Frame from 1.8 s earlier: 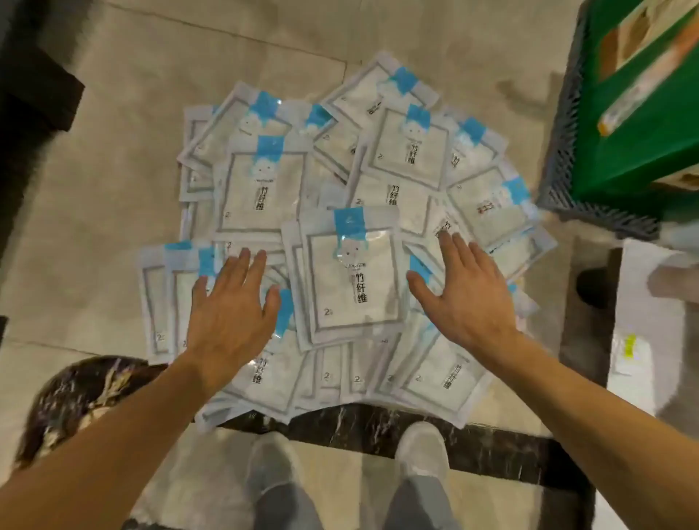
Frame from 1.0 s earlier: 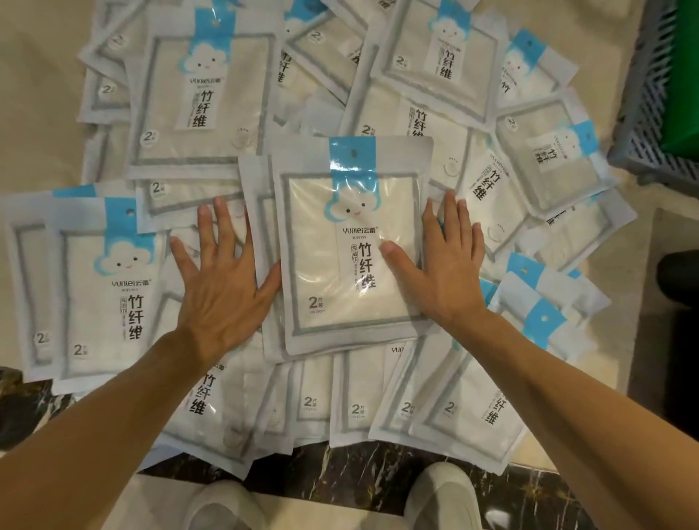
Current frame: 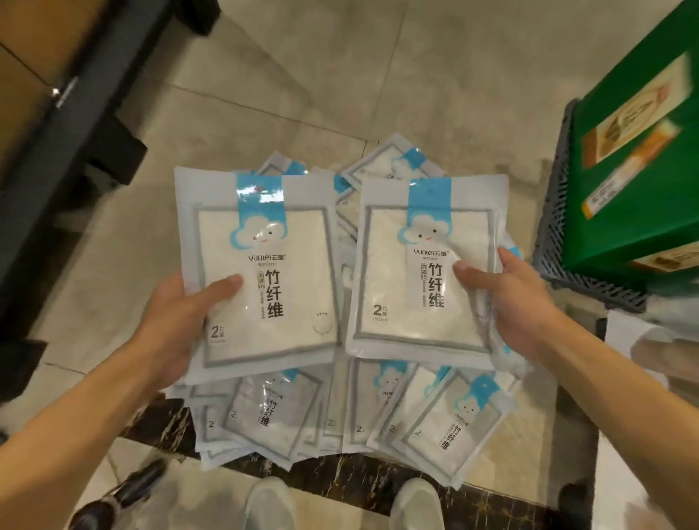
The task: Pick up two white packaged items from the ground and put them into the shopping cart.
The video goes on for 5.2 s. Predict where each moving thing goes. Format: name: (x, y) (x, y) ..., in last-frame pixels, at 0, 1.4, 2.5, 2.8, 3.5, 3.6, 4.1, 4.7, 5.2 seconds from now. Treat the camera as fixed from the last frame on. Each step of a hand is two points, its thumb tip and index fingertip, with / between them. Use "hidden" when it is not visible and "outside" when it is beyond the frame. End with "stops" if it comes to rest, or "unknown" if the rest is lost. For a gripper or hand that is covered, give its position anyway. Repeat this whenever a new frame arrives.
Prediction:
white cloth packet with blue tab: (262, 275) hidden hidden hidden hidden hidden outside hidden hidden
white cloth packet with blue tab: (428, 271) hidden hidden hidden hidden hidden outside hidden hidden

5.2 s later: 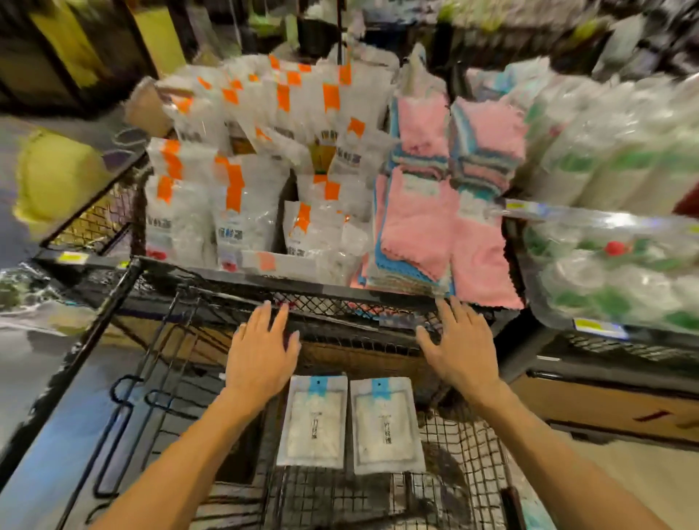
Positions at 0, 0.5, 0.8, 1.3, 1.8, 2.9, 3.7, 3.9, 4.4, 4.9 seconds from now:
left hand: (297, 331)/(281, 301) (321, 291)/(312, 251) (422, 359)/(417, 307) outside unknown
right hand: (418, 325)/(441, 299) (494, 327)/(533, 295) (654, 487)/outside unknown

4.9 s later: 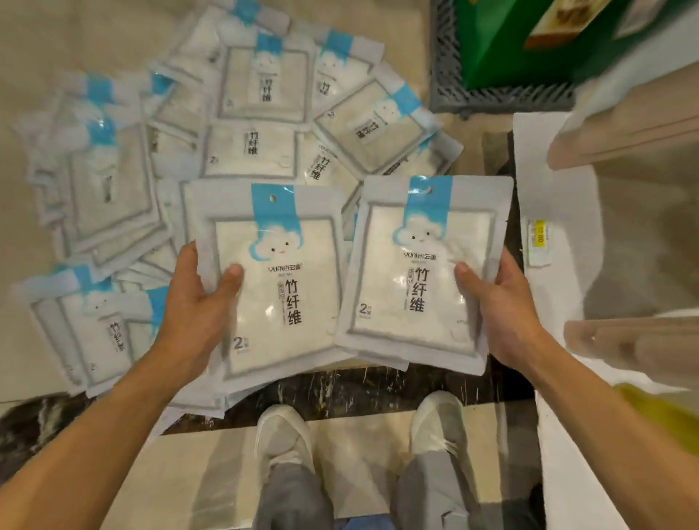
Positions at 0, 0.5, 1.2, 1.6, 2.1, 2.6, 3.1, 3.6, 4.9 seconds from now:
white cloth packet with blue tab: (278, 284) hidden hidden hidden hidden hidden hidden hidden outside
white cloth packet with blue tab: (424, 273) hidden hidden hidden hidden hidden hidden hidden outside

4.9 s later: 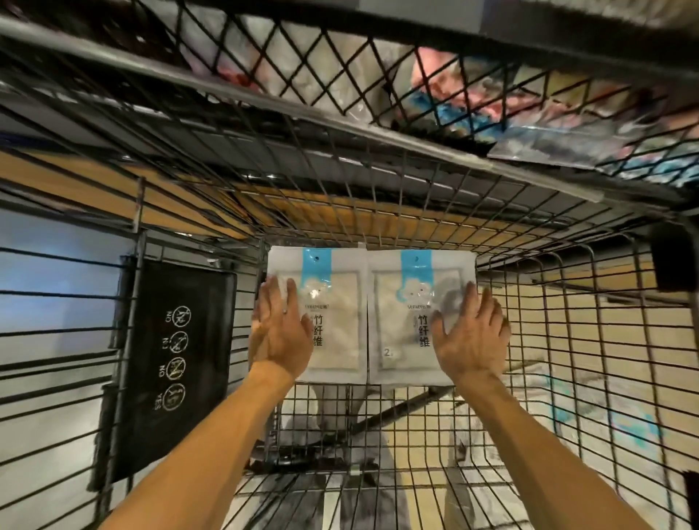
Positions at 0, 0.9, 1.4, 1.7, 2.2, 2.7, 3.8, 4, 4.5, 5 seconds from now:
white cloth packet with blue tab: (319, 316) (336, 315) stops
white cloth packet with blue tab: (422, 317) (428, 335) stops
white cloth packet with blue tab: hidden hidden hidden (509, 460) (509, 460) (509, 460) (509, 460) (509, 460) (510, 459) (556, 502)

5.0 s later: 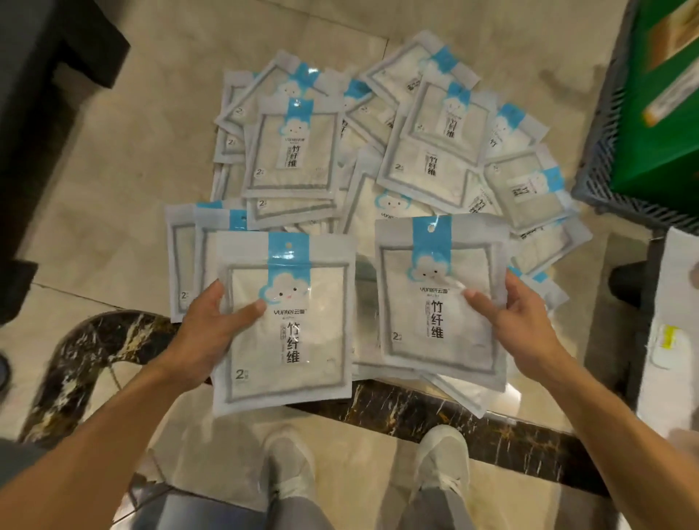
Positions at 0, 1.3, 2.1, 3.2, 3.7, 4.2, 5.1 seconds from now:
white cloth packet with blue tab: (284, 321) hidden hidden hidden hidden outside outside
white cloth packet with blue tab: (441, 302) hidden hidden hidden hidden outside outside

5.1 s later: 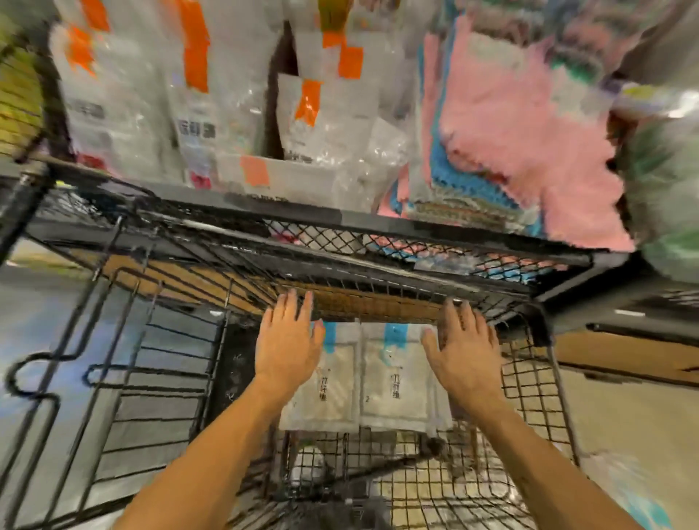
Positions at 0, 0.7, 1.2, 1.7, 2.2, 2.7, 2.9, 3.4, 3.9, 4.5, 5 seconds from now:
left hand: (319, 319)/(305, 291) (413, 251)/(390, 152) unknown
right hand: (426, 324)/(452, 297) outside unknown

